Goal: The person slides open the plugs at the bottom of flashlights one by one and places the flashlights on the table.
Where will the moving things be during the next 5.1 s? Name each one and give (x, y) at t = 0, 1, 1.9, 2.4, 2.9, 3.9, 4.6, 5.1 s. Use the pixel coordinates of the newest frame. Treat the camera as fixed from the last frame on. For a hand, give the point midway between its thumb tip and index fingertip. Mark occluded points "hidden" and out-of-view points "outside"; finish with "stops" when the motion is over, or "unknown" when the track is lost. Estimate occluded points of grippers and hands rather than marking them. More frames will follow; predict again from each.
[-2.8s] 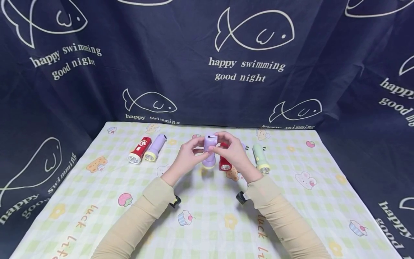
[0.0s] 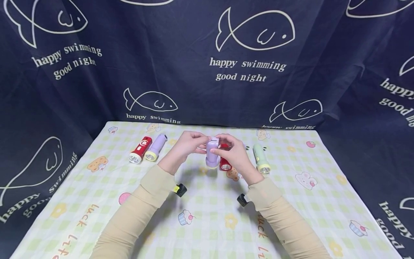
right hand: (217, 144) (217, 144) (215, 145) (215, 146) (215, 146) (220, 140) (221, 137) (220, 136)

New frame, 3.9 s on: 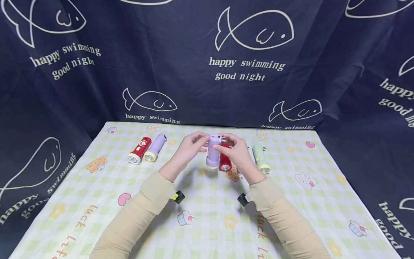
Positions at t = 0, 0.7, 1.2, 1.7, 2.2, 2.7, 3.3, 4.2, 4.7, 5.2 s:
purple flashlight with yellow rim: (213, 151) (214, 149) (213, 148) (211, 147) (209, 144) (205, 140) (204, 141) (205, 143) (205, 147) (205, 149)
left hand: (213, 137) (214, 145) (214, 147) (212, 145) (210, 141) (206, 137) (206, 139) (206, 146) (206, 149) (205, 151)
right hand: (219, 141) (221, 137) (220, 136) (219, 135) (217, 140) (214, 144) (213, 146) (212, 147) (212, 149) (212, 150)

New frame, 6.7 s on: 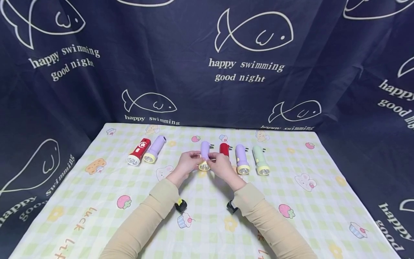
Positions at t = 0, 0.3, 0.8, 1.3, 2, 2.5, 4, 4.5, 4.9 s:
left hand: (207, 157) (207, 157) (207, 156) (203, 154) (188, 148) (172, 145) (161, 145) stops
right hand: (211, 158) (212, 158) (212, 158) (210, 155) (198, 150) (186, 149) (173, 153) (171, 154) (170, 155)

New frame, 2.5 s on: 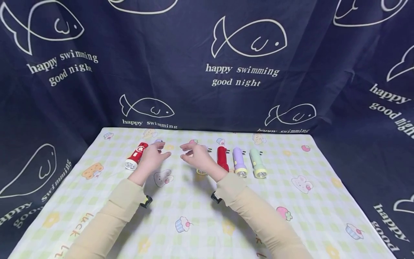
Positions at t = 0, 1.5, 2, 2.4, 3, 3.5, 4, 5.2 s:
purple flashlight with yellow rim: (157, 143) (157, 150) (159, 150) (159, 149) (165, 146) (171, 145) (178, 147) (188, 151)
left hand: (170, 148) (159, 148) (160, 149) (160, 149) (166, 147) (173, 146) (179, 149) (186, 143)
right hand: (184, 152) (171, 156) (169, 157) (168, 158) (174, 154) (178, 146) (181, 143) (192, 141)

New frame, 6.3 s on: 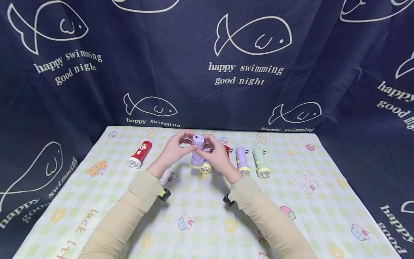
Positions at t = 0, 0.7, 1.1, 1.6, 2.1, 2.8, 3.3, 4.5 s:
purple flashlight with yellow rim: (197, 151) (201, 153) (203, 155) stops
left hand: (199, 141) (204, 145) (204, 148) (205, 149) (205, 144) (204, 147) stops
right hand: (202, 144) (206, 147) (207, 149) (208, 151) (208, 151) stops

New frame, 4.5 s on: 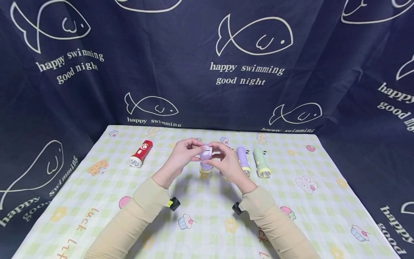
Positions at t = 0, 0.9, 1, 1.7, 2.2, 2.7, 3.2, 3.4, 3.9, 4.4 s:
left hand: (208, 148) (209, 150) (209, 150) (209, 147) (212, 148) (212, 148) (211, 146) (209, 142) (205, 137) (203, 135)

